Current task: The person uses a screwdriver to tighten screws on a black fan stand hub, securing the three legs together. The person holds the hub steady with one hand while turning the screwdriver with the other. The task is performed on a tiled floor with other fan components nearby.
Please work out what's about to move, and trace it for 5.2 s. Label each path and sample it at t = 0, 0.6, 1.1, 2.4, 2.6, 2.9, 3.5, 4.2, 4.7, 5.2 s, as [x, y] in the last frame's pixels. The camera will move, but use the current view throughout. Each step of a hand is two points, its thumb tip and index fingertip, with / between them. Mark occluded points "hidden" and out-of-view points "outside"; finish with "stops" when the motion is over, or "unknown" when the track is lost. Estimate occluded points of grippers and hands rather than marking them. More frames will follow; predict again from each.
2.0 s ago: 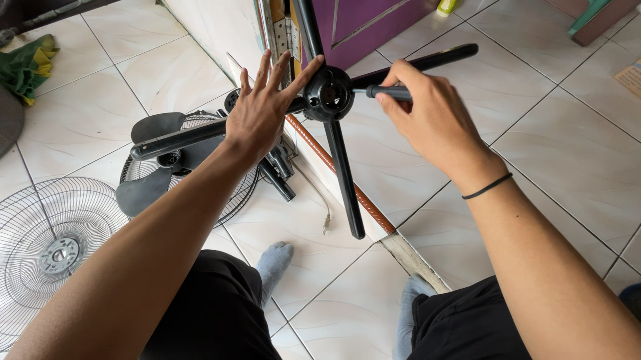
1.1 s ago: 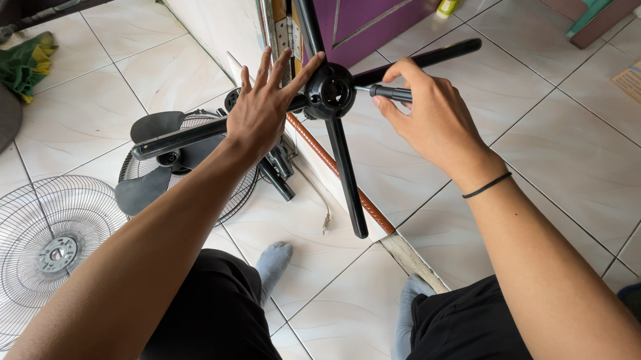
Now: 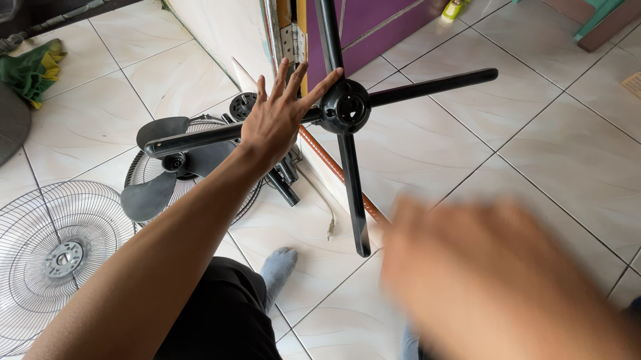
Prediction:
black-handled screwdriver: hidden hidden [419, 103] [403, 105] [403, 104] stops
left hand: [279, 107]/[336, 77] [272, 104]/[335, 73] [278, 105]/[337, 76] [266, 105]/[339, 73] stops
right hand: [414, 234]/[424, 237] [353, 305]/[356, 290] [410, 112]/[409, 101] [397, 106]/[403, 106] [394, 108]/[400, 99] [394, 109]/[402, 96] [393, 103]/[407, 94] [398, 106]/[410, 118] [395, 107]/[405, 100] [393, 102]/[404, 101]

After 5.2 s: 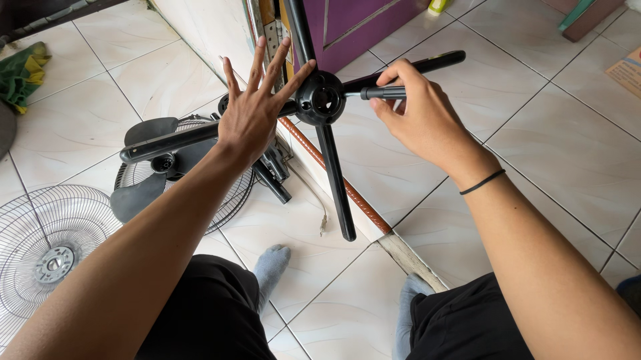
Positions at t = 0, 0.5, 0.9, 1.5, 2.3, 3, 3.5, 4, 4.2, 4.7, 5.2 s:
black cross-shaped fan base: [320, 98] [321, 96] [323, 96] [330, 98] [332, 97] [333, 94] [372, 139] [398, 165] [398, 167] stops
black-handled screwdriver: [379, 93] [377, 95] [380, 99] [383, 102] [379, 100] [377, 96] [410, 136] [434, 156] [433, 156] [426, 154] [427, 151]
left hand: [250, 103]/[312, 66] [250, 102]/[311, 63] [254, 102]/[315, 64] [254, 99]/[326, 67] [258, 99]/[325, 64] [252, 101]/[326, 65] [307, 126]/[375, 110] [344, 165]/[397, 143] [346, 169]/[396, 147] [350, 174]/[388, 149] [358, 183]/[385, 149]
right hand: [372, 94]/[383, 93] [377, 86]/[388, 106] [377, 95]/[385, 99] [384, 111]/[379, 98] [386, 109]/[378, 92] [375, 103]/[371, 94] [416, 142]/[410, 142] [435, 163]/[429, 161] [432, 163]/[429, 161] [425, 160]/[423, 159] [427, 156]/[423, 156]

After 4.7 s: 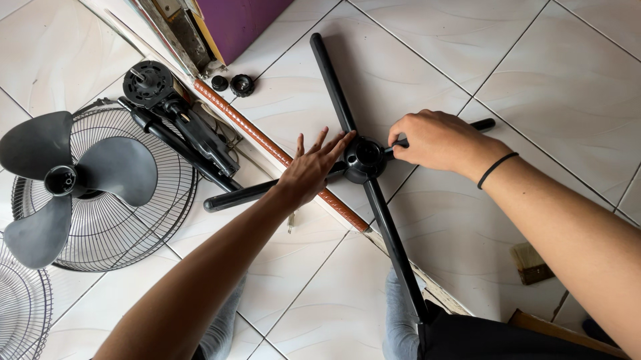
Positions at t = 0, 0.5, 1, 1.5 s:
black-handled screwdriver: [400, 144] [401, 140] [396, 144] [386, 152]
left hand: [308, 169]/[352, 134] [319, 179]/[348, 134] [336, 176]/[347, 134] [355, 184]/[350, 126]

